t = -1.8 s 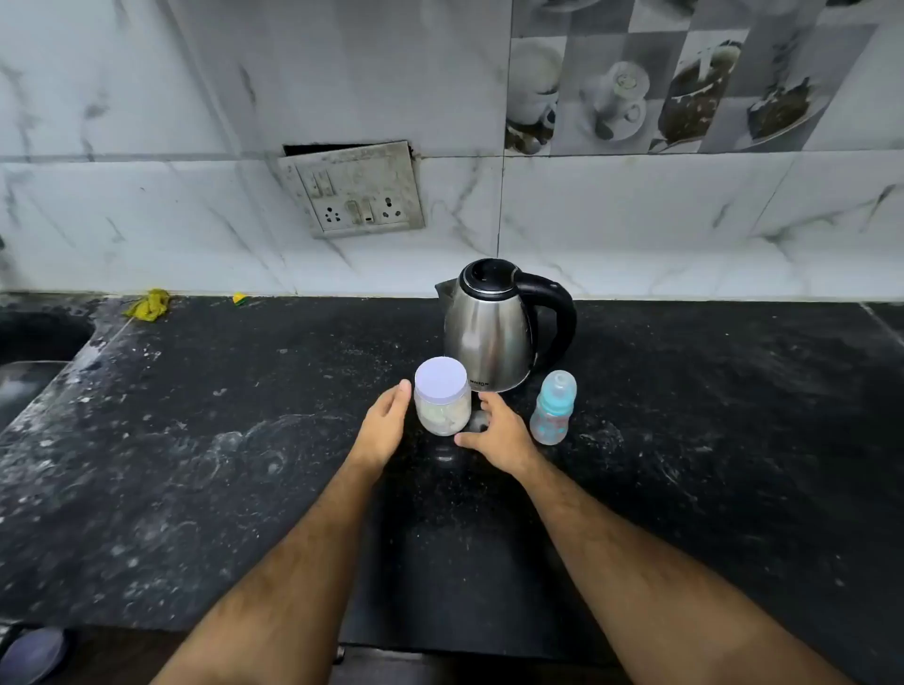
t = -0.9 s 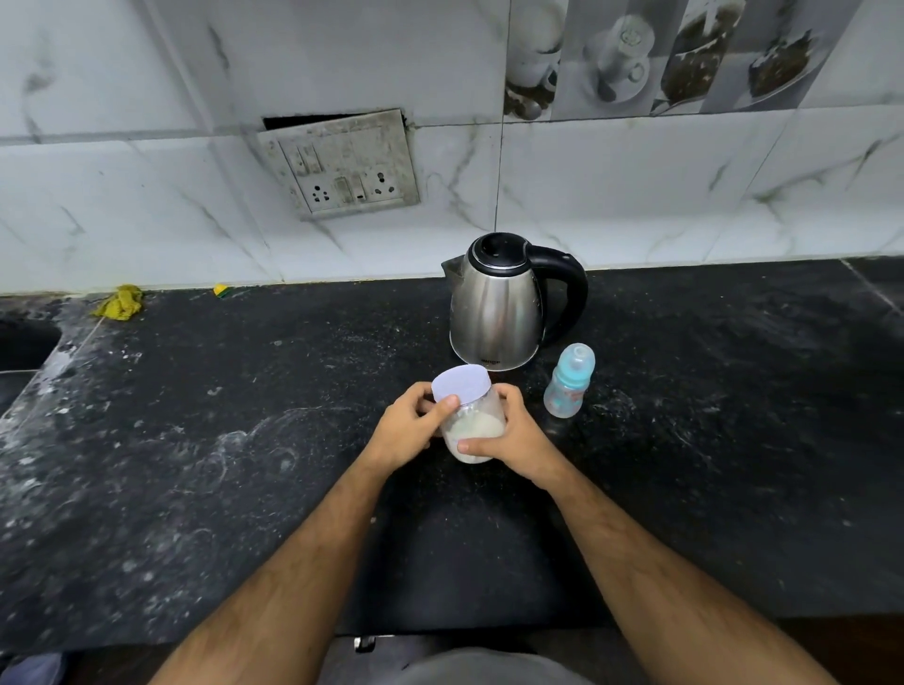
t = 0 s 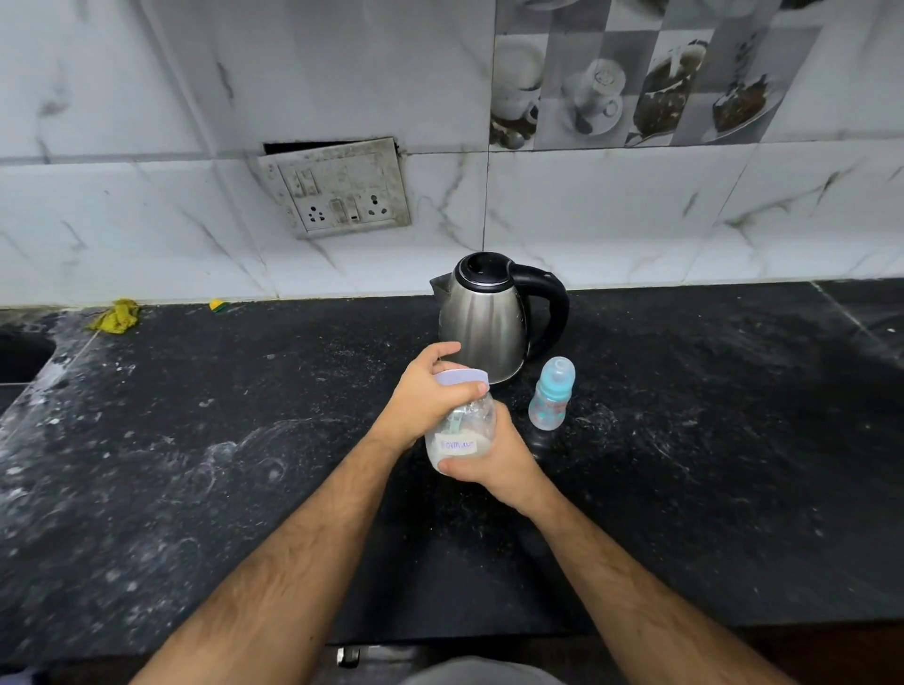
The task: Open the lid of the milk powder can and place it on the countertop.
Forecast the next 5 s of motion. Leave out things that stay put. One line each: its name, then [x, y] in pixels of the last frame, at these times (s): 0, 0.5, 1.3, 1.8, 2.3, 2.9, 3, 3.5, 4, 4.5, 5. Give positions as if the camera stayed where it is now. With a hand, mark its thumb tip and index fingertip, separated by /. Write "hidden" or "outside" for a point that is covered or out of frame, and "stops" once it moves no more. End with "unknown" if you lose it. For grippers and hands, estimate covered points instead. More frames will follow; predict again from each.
clear milk powder jar: [460, 429] [460, 420] [462, 429] [448, 438] [442, 445] [439, 439] [436, 435] [444, 427] [440, 428] [432, 425] [415, 424]
lavender jar lid: [462, 379] [460, 370] [455, 378] [441, 384] [434, 391] [432, 384] [428, 376] [351, 408] [353, 425] stops
small mint green scoop: hidden hidden hidden hidden hidden hidden hidden [444, 407] [440, 409] [431, 407] [412, 405]
left hand: [486, 387]/[463, 348] [480, 356]/[443, 335] [439, 400]/[420, 342] [467, 412]/[441, 342] [460, 412]/[430, 373] [447, 410]/[429, 353] [445, 393]/[432, 358] [357, 405]/[356, 403] [355, 432]/[337, 428] [341, 426]/[321, 419] [383, 424]/[397, 414]
right hand: [438, 467]/[461, 411] [449, 446]/[463, 393] [452, 456]/[467, 398] [441, 467]/[452, 405] [432, 476]/[444, 413] [431, 470]/[444, 408] [430, 470]/[445, 408] [434, 468]/[457, 409] [428, 469]/[452, 410] [423, 465]/[447, 407] [416, 466]/[430, 406]

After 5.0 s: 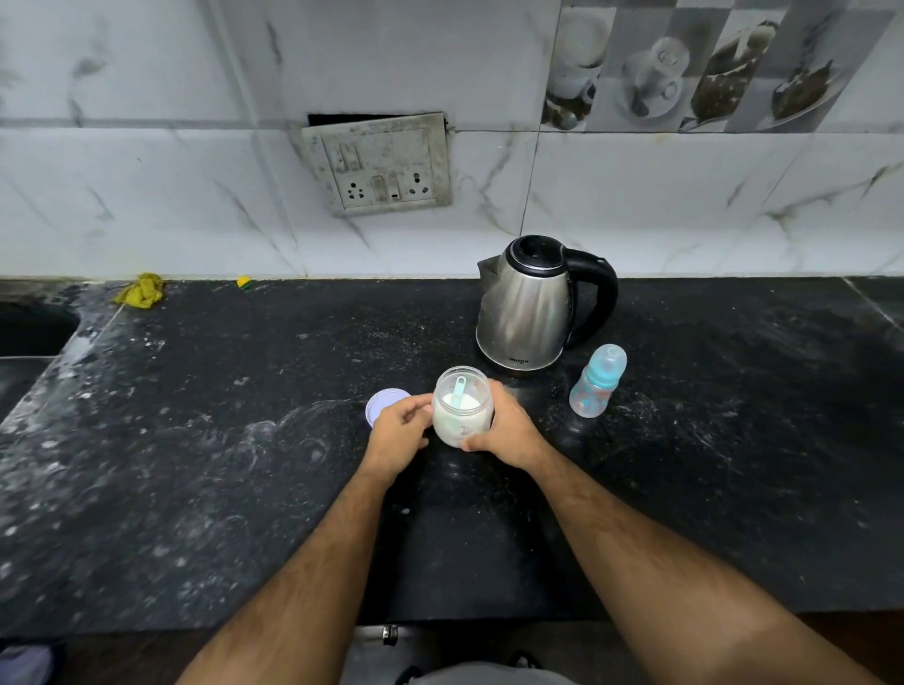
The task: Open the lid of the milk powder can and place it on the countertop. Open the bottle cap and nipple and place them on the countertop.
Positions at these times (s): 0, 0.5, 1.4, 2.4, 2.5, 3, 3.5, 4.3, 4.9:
baby bottle body: [590, 397] [590, 397] [590, 397] [625, 419] [629, 425] [637, 437] [642, 435] [674, 421] [641, 439]
clear bottle cap: [609, 359] [609, 359] [609, 359] [620, 359] [623, 365] [630, 375] [634, 371] [591, 396] hidden
bottle nipple with blue ring: [602, 374] [602, 374] [602, 374] [619, 380] [622, 386] [630, 398] [632, 405] [672, 387] [638, 391]
left hand: [429, 408]/[445, 399] [423, 415]/[427, 399] [557, 397]/[557, 385] [619, 379]/[618, 365] [625, 378]/[622, 355] [641, 379]/[631, 365] [647, 369]/[633, 358] [603, 412]/[588, 381] [641, 400]/[645, 383]
right hand: [463, 451]/[474, 391] [459, 450]/[481, 375] [605, 420]/[619, 404] [608, 422]/[612, 396] [611, 429]/[614, 403] [618, 439]/[624, 415] [622, 443]/[638, 414] [653, 424]/[671, 403] [626, 440]/[625, 418]

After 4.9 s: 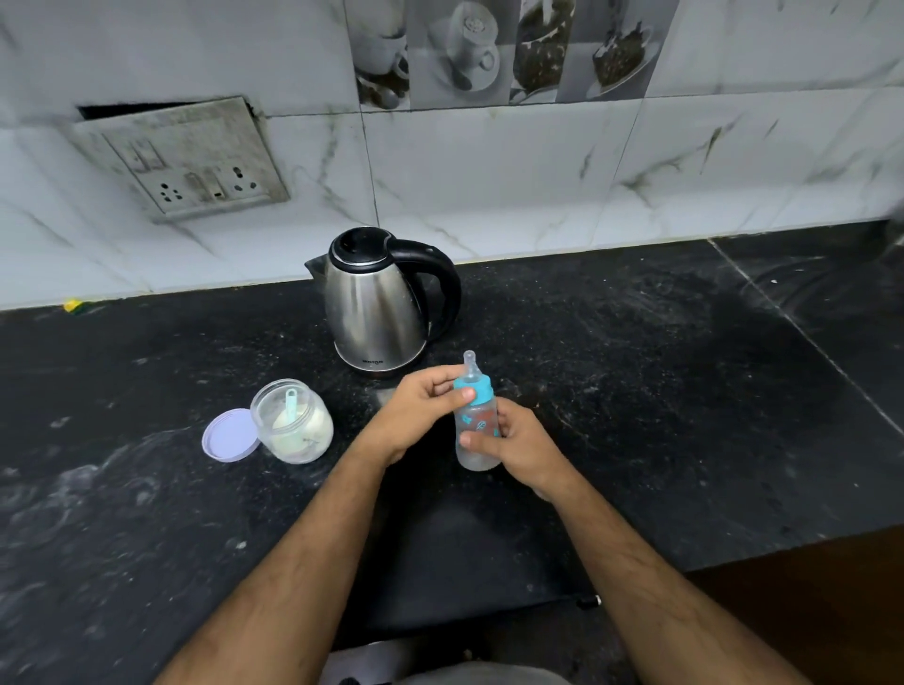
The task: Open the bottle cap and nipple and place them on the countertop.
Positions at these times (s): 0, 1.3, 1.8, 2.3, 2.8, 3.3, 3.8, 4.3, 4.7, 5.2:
baby bottle body: [477, 434] [461, 427] [456, 433] [452, 438] [458, 442] [481, 432] [495, 425] [479, 428] [397, 449] [357, 453]
bottle nipple with blue ring: [473, 384] [452, 372] [439, 387] [437, 392] [443, 397] [416, 387] [420, 409] stops
left hand: [470, 394]/[479, 375] [450, 379]/[465, 366] [468, 389]/[456, 363] [458, 412]/[455, 370] [443, 416]/[448, 387] [436, 405]/[424, 380] [433, 432]/[421, 398] [426, 439]/[401, 394] [369, 474]/[378, 443] [336, 488]/[343, 456]
right hand: [461, 437]/[464, 413] [442, 428]/[440, 413] [432, 446]/[444, 419] [429, 450]/[439, 424] [435, 455]/[447, 429] [468, 461]/[478, 433] [480, 449]/[498, 417] [462, 454]/[478, 417] [387, 479]/[388, 434] [349, 483]/[354, 439]

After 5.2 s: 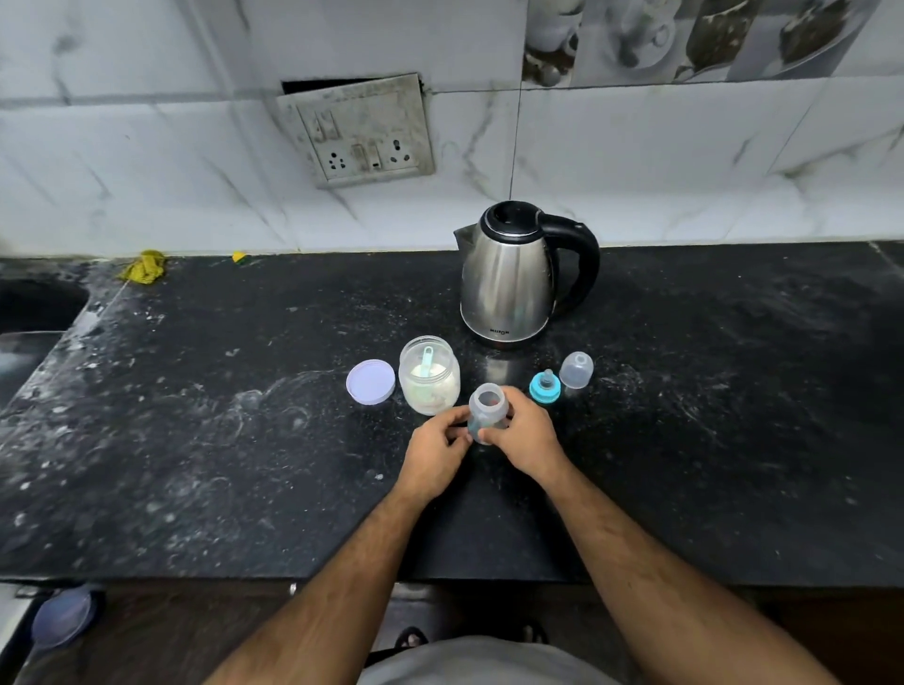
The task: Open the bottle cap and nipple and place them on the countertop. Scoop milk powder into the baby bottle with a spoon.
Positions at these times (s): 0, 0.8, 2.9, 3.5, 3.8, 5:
small mint green scoop: [427, 360] [427, 360] hidden hidden [425, 362] [444, 355]
left hand: [467, 441]/[474, 413] [451, 399]/[396, 346] [446, 401]/[416, 346] [439, 399]/[417, 348] [436, 400]/[417, 348] [445, 408]/[425, 351]
right hand: [480, 438]/[485, 399] [465, 348]/[455, 345] [438, 353]/[437, 356] [427, 363]/[432, 362] [431, 359]/[434, 356] [469, 359]/[467, 360]

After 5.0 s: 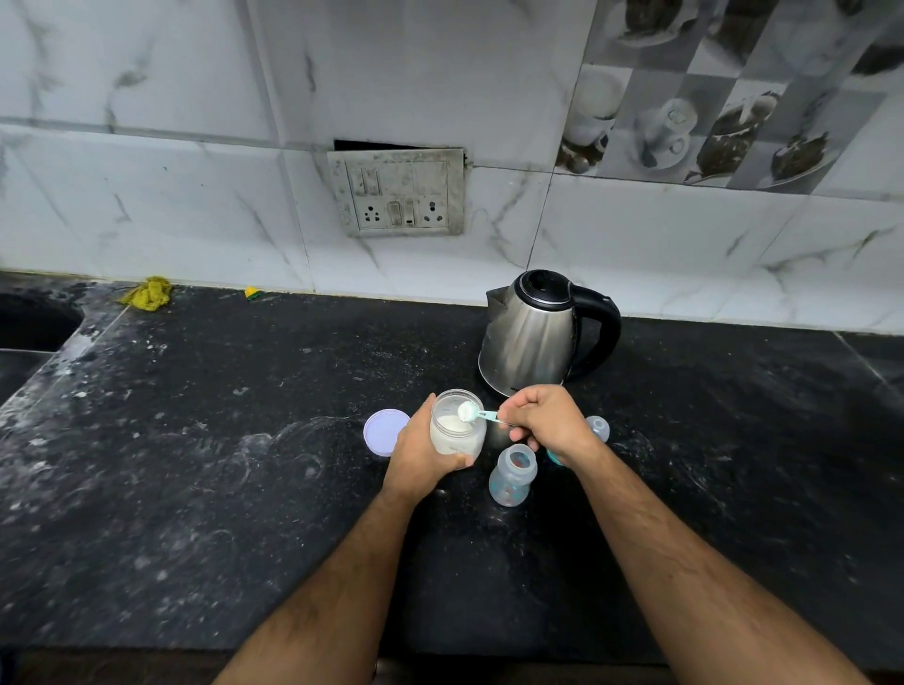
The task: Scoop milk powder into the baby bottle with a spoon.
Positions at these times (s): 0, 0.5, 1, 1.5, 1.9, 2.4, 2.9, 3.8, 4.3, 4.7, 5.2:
small mint green scoop: [477, 412] [518, 430] [534, 458] [532, 462] [532, 461] [532, 459] [535, 458] [475, 398] [467, 404] [460, 409] [452, 415]
left hand: [473, 466]/[456, 406] [456, 485]/[452, 468] [529, 502]/[498, 445] [527, 494]/[513, 452] [528, 495]/[521, 454] [528, 495]/[522, 455] [528, 497]/[519, 454] [447, 453]/[420, 422] [472, 458]/[455, 404] [467, 453]/[447, 411] [452, 446]/[431, 409]
right hand: [502, 418]/[502, 419] [541, 437]/[540, 435] [561, 463]/[556, 461] [557, 475]/[550, 467] [558, 486]/[553, 484] [559, 487]/[555, 485] [558, 475]/[553, 473] [491, 396]/[500, 393] [461, 411]/[458, 408] [453, 414]/[459, 408] [471, 385]/[476, 398]

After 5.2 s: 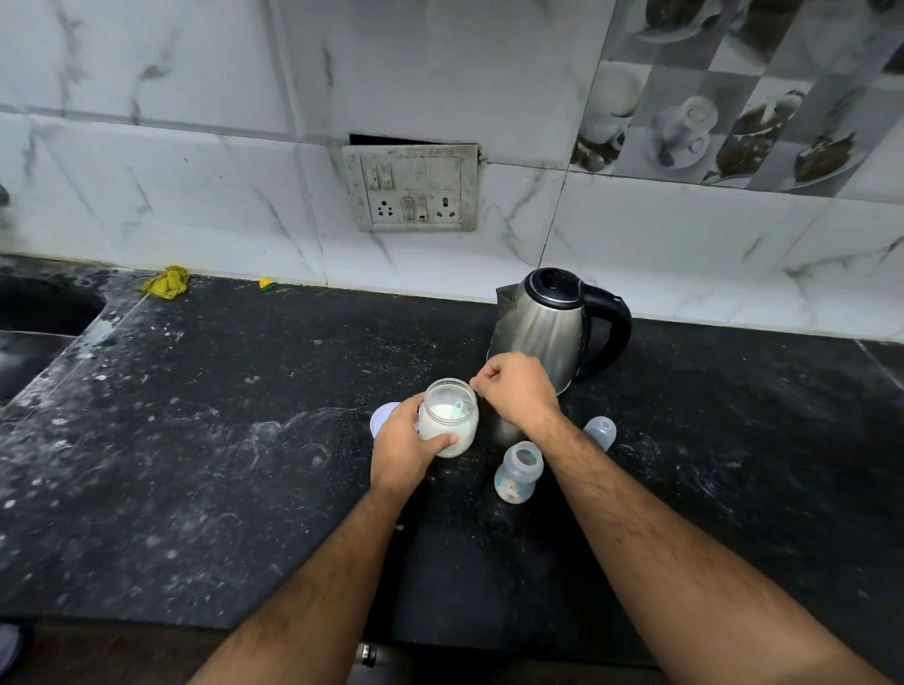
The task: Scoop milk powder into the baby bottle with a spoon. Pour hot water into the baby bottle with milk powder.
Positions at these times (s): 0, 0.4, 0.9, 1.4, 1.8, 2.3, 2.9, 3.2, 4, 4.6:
baby bottle body: [518, 473] [518, 473] [518, 473] [529, 467] [531, 466] [529, 465] [528, 467] [529, 469] [511, 503] [502, 502]
steel electric kettle: [540, 331] [540, 331] [540, 331] [540, 331] [540, 331] [544, 340] [618, 307] [668, 378] [643, 541] [637, 535]
left hand: [456, 441]/[437, 403] [446, 436]/[414, 395] [528, 503]/[491, 445] [542, 493]/[528, 457] [548, 491]/[527, 456] [540, 494]/[528, 457] [538, 494]/[526, 457] [538, 495]/[529, 461] [520, 530]/[510, 487] [508, 530]/[500, 487]
right hand: [478, 381]/[482, 394] [540, 386]/[538, 402] [600, 411]/[596, 417] [606, 359]/[636, 330] [595, 340]/[599, 326] [589, 347]/[596, 341] [692, 308]/[699, 305] [747, 372]/[767, 384] [733, 549]/[740, 552] [716, 515]/[710, 507]

